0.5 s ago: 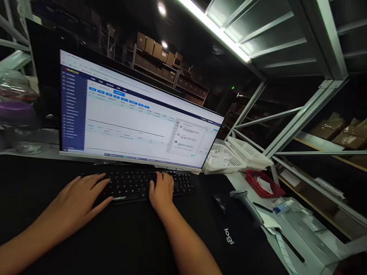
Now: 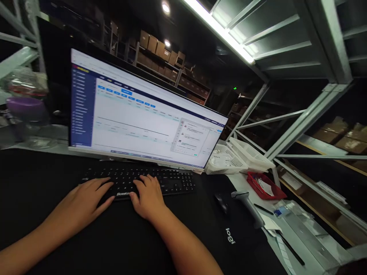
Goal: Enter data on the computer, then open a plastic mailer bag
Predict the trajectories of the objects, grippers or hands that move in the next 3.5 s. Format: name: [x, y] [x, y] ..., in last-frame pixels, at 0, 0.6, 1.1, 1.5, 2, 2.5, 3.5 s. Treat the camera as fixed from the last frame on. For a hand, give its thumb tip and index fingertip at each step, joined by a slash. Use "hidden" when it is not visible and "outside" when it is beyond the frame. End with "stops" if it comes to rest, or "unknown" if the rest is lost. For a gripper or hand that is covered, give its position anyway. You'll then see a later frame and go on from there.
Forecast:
right hand: [132, 193]/[136, 179] [128, 192]/[129, 180] [153, 182]/[144, 175] [142, 184]/[141, 177] [156, 177]/[160, 173] [156, 178]/[158, 173] [156, 179]/[157, 174]

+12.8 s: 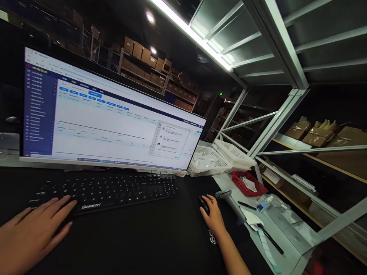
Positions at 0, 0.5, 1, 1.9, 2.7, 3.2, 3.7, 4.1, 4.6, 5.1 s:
right hand: [203, 208]/[202, 197] [203, 207]/[203, 197] [203, 207]/[204, 198] [203, 207]/[205, 198] [203, 207]/[203, 196] [203, 207]/[202, 196] [194, 206]/[194, 193] [138, 188]/[138, 177] [142, 184]/[141, 177] [123, 195]/[120, 189]

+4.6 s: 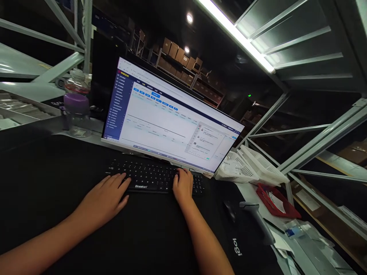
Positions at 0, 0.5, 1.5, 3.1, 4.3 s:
right hand: [177, 176]/[176, 169] [162, 183]/[160, 177] [131, 178]/[137, 171] [201, 200]/[203, 188] [202, 201]/[204, 190]

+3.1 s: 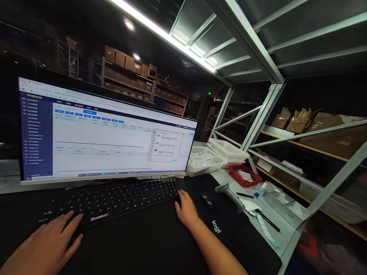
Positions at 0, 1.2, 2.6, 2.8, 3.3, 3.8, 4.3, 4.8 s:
right hand: [178, 203]/[178, 191] [179, 202]/[178, 192] [204, 201]/[202, 192] [204, 201]/[202, 191] [204, 202]/[202, 191] [204, 201]/[202, 191] [203, 203]/[200, 195] [202, 205]/[199, 197]

